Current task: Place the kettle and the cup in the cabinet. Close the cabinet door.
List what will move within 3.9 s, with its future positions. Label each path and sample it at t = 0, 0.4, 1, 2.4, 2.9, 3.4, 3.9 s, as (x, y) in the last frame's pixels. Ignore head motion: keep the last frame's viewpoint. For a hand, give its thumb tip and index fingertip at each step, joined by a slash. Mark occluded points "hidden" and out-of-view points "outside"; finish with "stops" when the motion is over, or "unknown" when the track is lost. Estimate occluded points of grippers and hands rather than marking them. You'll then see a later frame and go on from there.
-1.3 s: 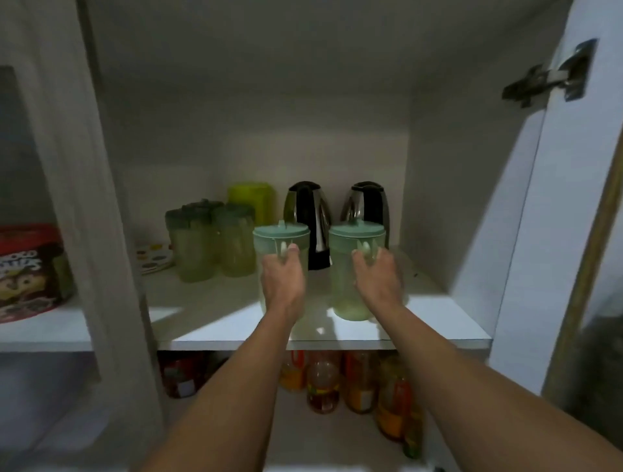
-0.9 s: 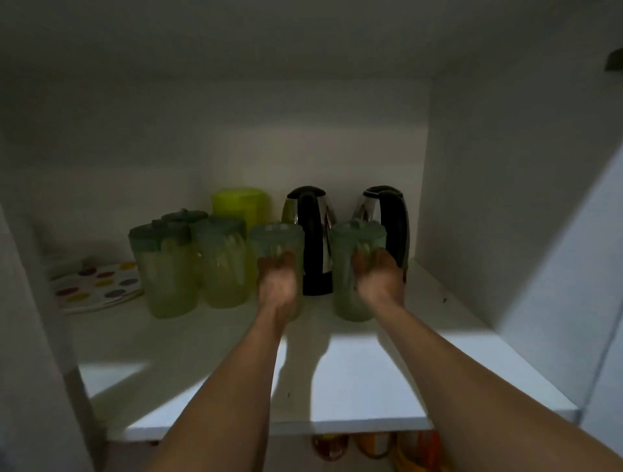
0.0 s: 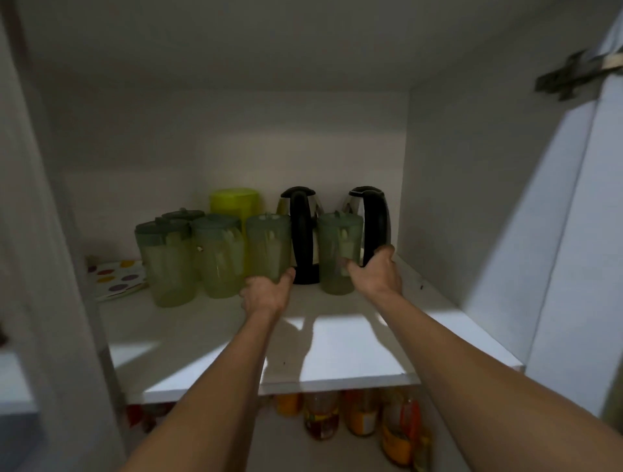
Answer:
wood-framed glass cabinet door: (589, 263) (589, 263) (589, 263) outside (430, 426) (379, 299) (393, 266)
left hand: (292, 268)/(253, 282) (347, 299)/(307, 276) unknown
right hand: (344, 259)/(375, 253) (380, 295)/(408, 284) unknown

